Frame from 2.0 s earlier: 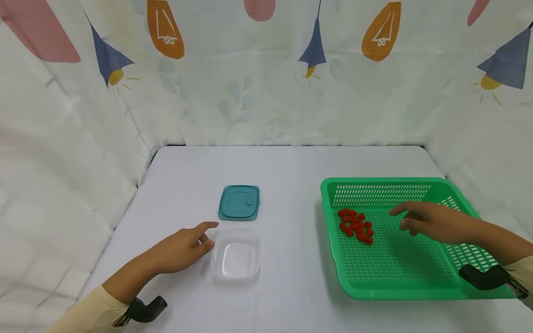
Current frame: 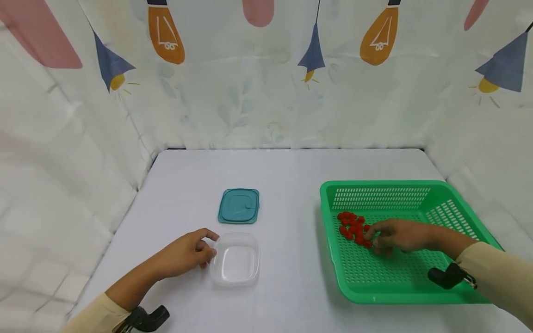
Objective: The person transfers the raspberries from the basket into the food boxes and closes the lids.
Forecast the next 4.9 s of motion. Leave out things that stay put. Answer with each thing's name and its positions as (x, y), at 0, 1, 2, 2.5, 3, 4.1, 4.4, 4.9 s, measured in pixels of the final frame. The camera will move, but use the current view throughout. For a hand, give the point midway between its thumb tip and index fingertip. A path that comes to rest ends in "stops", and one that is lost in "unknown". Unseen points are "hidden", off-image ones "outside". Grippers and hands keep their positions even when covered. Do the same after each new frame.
red raspberry: (367, 244) (370, 242) (365, 217) (354, 206) (337, 200) (303, 203) (291, 207) (275, 218)
right hand: (366, 245) (365, 246) (362, 217) (350, 206) (332, 200) (297, 204) (284, 208) (268, 218)

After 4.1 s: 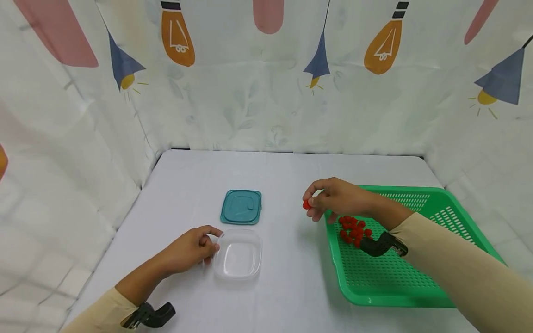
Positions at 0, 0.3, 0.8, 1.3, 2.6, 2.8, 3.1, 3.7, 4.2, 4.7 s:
red raspberry: (306, 204) (295, 208) (279, 218) (267, 224) (254, 250) stops
right hand: (300, 206) (288, 209) (271, 219) (260, 225) (249, 228) (258, 222) (273, 213) (310, 208) (334, 207) (349, 221)

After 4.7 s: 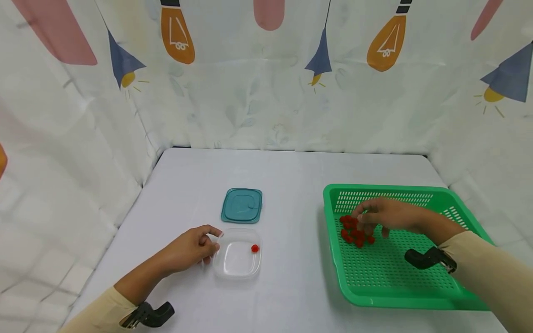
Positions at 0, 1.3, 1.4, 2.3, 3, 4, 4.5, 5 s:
red raspberry: hidden hidden hidden hidden (355, 240) (351, 218) (347, 206) (332, 199)
right hand: (350, 220) (344, 239) (346, 239) (350, 245) (352, 246) (348, 219) (344, 205) (328, 200)

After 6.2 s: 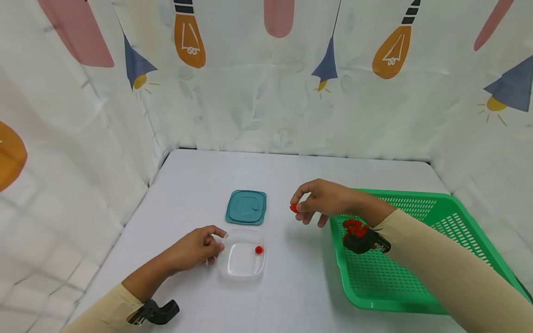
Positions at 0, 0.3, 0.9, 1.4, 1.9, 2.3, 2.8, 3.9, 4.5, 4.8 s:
red raspberry: (294, 208) (286, 213) (270, 222) (261, 229) (241, 268) stops
right hand: (288, 211) (281, 215) (266, 224) (256, 231) (252, 236) (271, 223) (302, 214) (352, 222) (347, 238) (345, 241)

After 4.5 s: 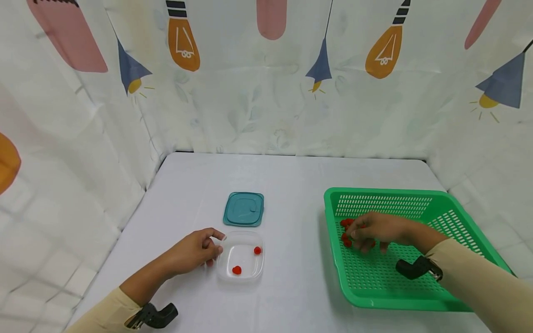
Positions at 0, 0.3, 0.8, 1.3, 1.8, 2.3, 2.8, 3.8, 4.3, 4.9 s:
red raspberry: hidden hidden hidden hidden (346, 239) (346, 236) (344, 223) (343, 206) (330, 201) (306, 202)
right hand: (344, 237) (342, 241) (340, 242) (343, 245) (344, 246) (344, 241) (344, 231) (337, 207) (324, 202) (300, 204)

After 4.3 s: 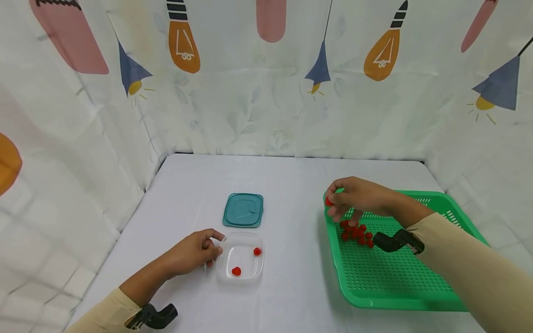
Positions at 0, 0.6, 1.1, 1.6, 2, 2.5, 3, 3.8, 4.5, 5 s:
red raspberry: (329, 202) (306, 203) (288, 208) (271, 218) (262, 224) (254, 239) (249, 255) stops
right hand: (323, 203) (300, 205) (280, 210) (263, 219) (252, 226) (243, 235) (256, 226) (306, 209) (339, 214) (337, 231)

